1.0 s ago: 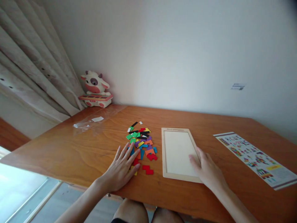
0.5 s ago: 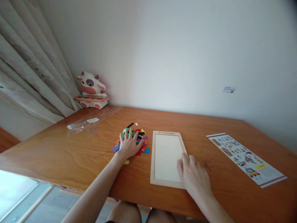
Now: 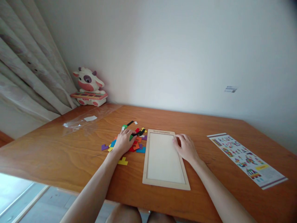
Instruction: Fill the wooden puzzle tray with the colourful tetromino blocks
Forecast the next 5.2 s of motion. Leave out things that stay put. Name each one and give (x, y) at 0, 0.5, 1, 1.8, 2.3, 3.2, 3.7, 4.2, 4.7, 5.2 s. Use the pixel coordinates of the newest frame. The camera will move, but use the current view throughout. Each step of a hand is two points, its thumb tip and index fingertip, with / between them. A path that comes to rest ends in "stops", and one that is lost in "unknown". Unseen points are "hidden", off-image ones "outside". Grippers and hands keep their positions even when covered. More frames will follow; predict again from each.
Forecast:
black straight block: hidden hidden (138, 131) (125, 120) (117, 121) (156, 145) (158, 153) (157, 161) (157, 165) (158, 165)
black straight block: (142, 132) (142, 132) (142, 132) (142, 132) (146, 131) (174, 140) (179, 155) (184, 164) (185, 166) (183, 167)
left hand: (135, 136)/(136, 134) (135, 130)/(134, 129) (137, 131)/(139, 129) (126, 123)/(125, 122) (118, 123)/(115, 120) (155, 148)/(156, 149) (156, 156)/(158, 153) (155, 162)/(154, 157) (154, 170)/(155, 162) (152, 177)/(154, 164)
right hand: (174, 140)/(175, 137) (173, 136)/(172, 133) (177, 134)/(176, 133) (177, 134)/(176, 132) (145, 133)/(145, 128) (173, 147)/(171, 137) (175, 159)/(174, 152) (178, 170)/(175, 159) (181, 176)/(175, 161) (180, 175)/(176, 165)

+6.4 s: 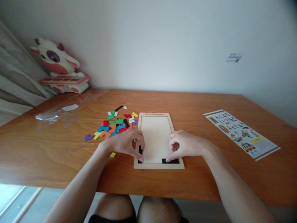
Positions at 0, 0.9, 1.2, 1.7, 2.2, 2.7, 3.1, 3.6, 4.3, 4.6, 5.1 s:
black straight block: (126, 123) (126, 125) (126, 126) (128, 122) (154, 133) (169, 123) (169, 122) (168, 119) stops
black straight block: (119, 108) (119, 108) (119, 108) (119, 108) (119, 108) (119, 108) (119, 108) (119, 108) (120, 113) (120, 111) (154, 129)
left hand: (143, 163)/(143, 152) (138, 131)/(139, 130) (121, 126)/(129, 124) (125, 124)/(130, 121) (147, 136)/(153, 133) (146, 135)/(148, 132) (145, 135)/(148, 134) (143, 131)/(146, 130) (118, 113)/(120, 112) (118, 113)/(121, 110) (151, 130)/(153, 130)
right hand: (166, 163)/(173, 155) (157, 146)/(157, 147) (160, 130)/(159, 131) (164, 124)/(162, 125) (153, 139)/(150, 130) (170, 124)/(167, 123) (169, 126)/(168, 120) (168, 122)/(168, 118) (170, 121)/(170, 120) (170, 121)/(170, 120) (157, 132)/(154, 130)

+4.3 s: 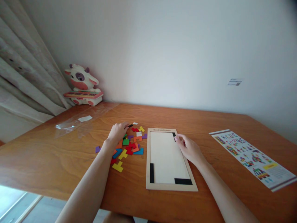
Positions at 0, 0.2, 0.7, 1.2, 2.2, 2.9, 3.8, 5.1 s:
black straight block: (129, 126) (130, 125) (162, 146) (163, 144) (155, 133) stops
left hand: (128, 127)/(129, 125) (128, 126)/(130, 124) (158, 146)/(161, 147) (162, 154)/(164, 148) (129, 138)/(127, 134) (141, 137)/(139, 134) (138, 131)/(135, 136) (120, 157)/(123, 153)
right hand: (176, 138)/(177, 137) (177, 138)/(177, 137) (165, 148)/(161, 146) (169, 146)/(162, 144) (168, 147)/(164, 146) (169, 148)/(164, 147) (169, 148)/(164, 146) (189, 141)/(186, 141)

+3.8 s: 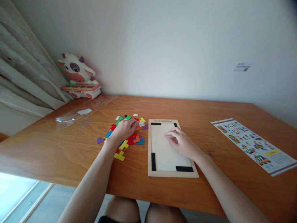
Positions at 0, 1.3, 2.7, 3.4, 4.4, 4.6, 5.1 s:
blue L-shaped block: (140, 142) (140, 142) (142, 136) (160, 145) (160, 168) stops
left hand: (138, 122)/(135, 127) (120, 147)/(123, 144) (144, 137)/(149, 136) (156, 135)/(154, 137) (151, 141)/(153, 138) (134, 133)/(134, 132) (127, 134)/(129, 130)
right hand: (169, 138)/(164, 136) (189, 130)/(187, 130) (190, 118)/(189, 118) (160, 145)/(161, 145) (159, 164)/(159, 164) (163, 141)/(162, 142) (171, 130)/(170, 131)

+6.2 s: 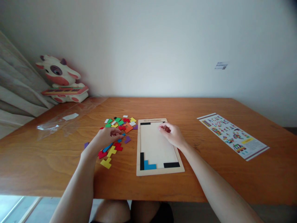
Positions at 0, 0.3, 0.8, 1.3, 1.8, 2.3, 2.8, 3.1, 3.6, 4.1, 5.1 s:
blue L-shaped block: (123, 135) (124, 135) (123, 137) (141, 130) (152, 137) (170, 151) (174, 160) stops
blue L-shaped block: hidden hidden hidden (97, 139) (97, 139) (97, 139) (97, 139) (97, 139) (97, 139) (98, 139) (149, 130)
left hand: (125, 137)/(122, 135) (125, 137)/(122, 135) (121, 142)/(119, 140) (141, 134)/(140, 133) (150, 137)/(152, 136) (149, 140)/(150, 138) (147, 140)/(148, 140) (147, 140)/(148, 139) (143, 140)/(147, 140) (100, 144)/(95, 139) (149, 131)/(150, 130)
right hand: (159, 128)/(159, 129) (159, 128)/(159, 129) (158, 128)/(158, 130) (155, 131)/(154, 128) (153, 134)/(154, 134) (167, 148)/(166, 146) (171, 157)/(169, 151) (165, 143)/(167, 142) (159, 132)/(161, 135) (160, 133)/(160, 134) (164, 122)/(163, 124)

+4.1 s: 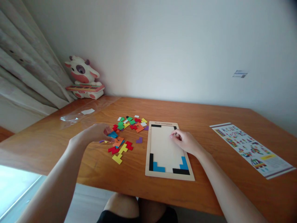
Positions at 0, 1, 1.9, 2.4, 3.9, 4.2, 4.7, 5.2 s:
blue L-shaped block: (112, 134) (162, 132) (177, 125) (171, 130) (180, 125) stops
left hand: (114, 140)/(109, 135) (161, 133)/(162, 133) (161, 137)/(166, 133) (164, 137)/(164, 131) (162, 136)/(165, 134) stops
right hand: (171, 136)/(171, 138) (177, 126)/(175, 128) (178, 126)/(180, 122) (173, 129)/(174, 128) (182, 124)/(182, 122) (182, 125)/(182, 120) (180, 126)/(181, 125) (178, 127)/(180, 125)

